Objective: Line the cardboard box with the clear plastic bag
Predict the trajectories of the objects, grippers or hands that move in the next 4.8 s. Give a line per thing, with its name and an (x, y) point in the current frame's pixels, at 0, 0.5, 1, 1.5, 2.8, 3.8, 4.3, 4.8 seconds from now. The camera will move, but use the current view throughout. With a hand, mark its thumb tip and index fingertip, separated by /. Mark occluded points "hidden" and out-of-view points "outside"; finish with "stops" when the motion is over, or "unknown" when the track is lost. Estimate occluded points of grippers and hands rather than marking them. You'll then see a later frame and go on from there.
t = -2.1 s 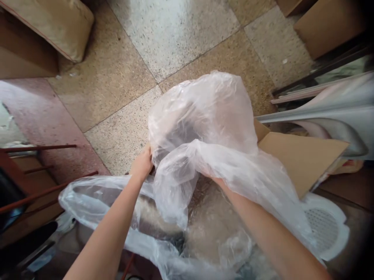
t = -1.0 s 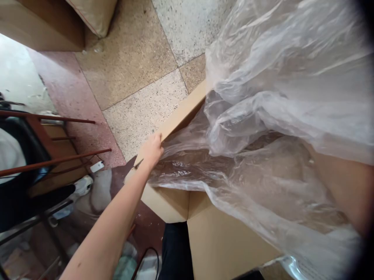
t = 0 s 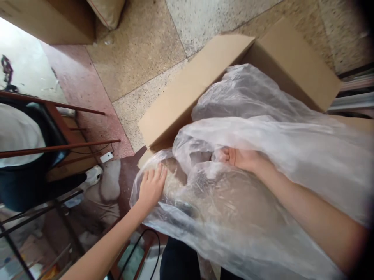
clear plastic bag: (245, 175) (230, 199) (231, 203) (208, 167) (210, 154) (200, 150) (192, 153) (223, 149)
left hand: (162, 180)/(165, 170) (138, 226)/(137, 225) (142, 138)/(144, 131) (162, 184)/(176, 173) (144, 146)/(143, 146) (148, 153)/(150, 148) (140, 148)/(141, 146) (191, 131)/(188, 112)
right hand: (227, 139)/(219, 147) (183, 177)/(186, 169) (244, 250)/(225, 225) (240, 208)/(218, 203) (221, 197)/(222, 193) unknown

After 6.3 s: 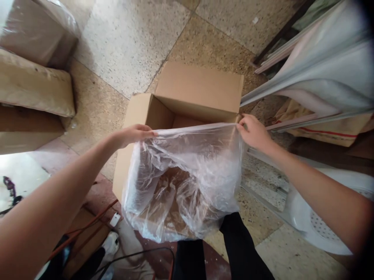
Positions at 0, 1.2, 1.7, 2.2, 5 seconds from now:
clear plastic bag: (182, 180) (191, 166) (189, 160) (190, 169) (195, 204)
left hand: (157, 135)/(151, 139) (154, 92)/(154, 96) (147, 108)/(149, 114) (155, 207)/(148, 207) (159, 260)/(161, 257)
right hand: (239, 126)/(240, 127) (244, 115)/(243, 117) (232, 162)/(240, 155) (227, 216)/(229, 218) outside

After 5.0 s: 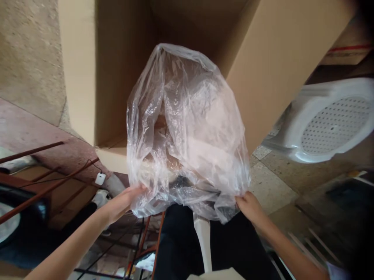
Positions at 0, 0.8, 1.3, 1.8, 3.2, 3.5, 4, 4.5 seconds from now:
clear plastic bag: (187, 136) (229, 152) (200, 142) (163, 127) (162, 116) (166, 119) (171, 109) (164, 111)
left hand: (149, 187)/(152, 188) (154, 178)/(149, 185) unknown

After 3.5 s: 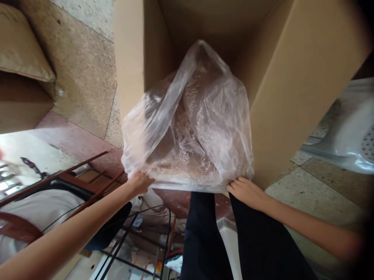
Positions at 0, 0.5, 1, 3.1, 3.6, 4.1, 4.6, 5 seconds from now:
clear plastic bag: (190, 128) (194, 119) (191, 125) (207, 95) (204, 90) (201, 83) (198, 94) (197, 96)
open cardboard box: (202, 82) (202, 82) (202, 82) (201, 106) (201, 100) (200, 91) stops
right hand: (235, 188)/(230, 190) (231, 167)/(230, 166) (263, 105)/(266, 102) outside/(264, 14) unknown

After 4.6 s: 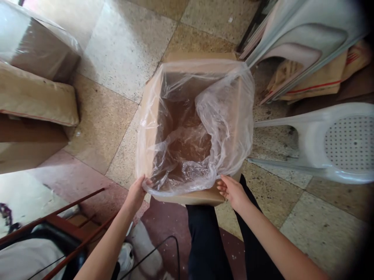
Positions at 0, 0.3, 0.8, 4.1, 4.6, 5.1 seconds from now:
clear plastic bag: (196, 128) (194, 130) (200, 135) (180, 155) (171, 158) (162, 162)
open cardboard box: (196, 128) (196, 128) (196, 128) (193, 152) (188, 149) (183, 145)
left hand: (146, 175)/(148, 179) (141, 186)/(145, 189) (153, 188)/(152, 192) unknown
right hand: (220, 176)/(220, 178) (223, 181)/(224, 182) (232, 193)/(233, 196) (224, 167)/(224, 166) unknown

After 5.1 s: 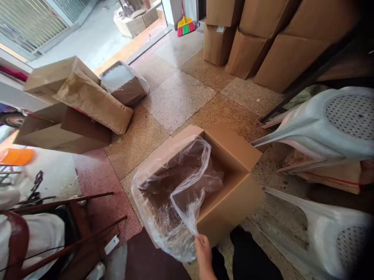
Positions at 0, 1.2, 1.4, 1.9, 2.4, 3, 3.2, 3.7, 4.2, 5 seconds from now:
clear plastic bag: (175, 194) (186, 188) (188, 187) (188, 185) (166, 193) (173, 194) (175, 192) (179, 193) (179, 190) (168, 195)
open cardboard box: (196, 187) (202, 172) (203, 173) (191, 180) (190, 175) (190, 175) (190, 175) (190, 175) (190, 175) (187, 185)
left hand: (204, 254)/(202, 242) (158, 249)/(165, 254) (153, 245)/(163, 244) (125, 269)/(132, 266) (118, 266)/(144, 255) (136, 227)/(139, 234) (135, 221)/(136, 226) (123, 190)/(124, 194) (120, 237)/(124, 238) (208, 228)/(206, 228)
right hand: (195, 232)/(195, 237) (219, 200)/(221, 205) (213, 219)/(222, 206) (181, 241)/(181, 244) outside outside outside outside (195, 266)/(194, 266) (231, 249)/(236, 253)

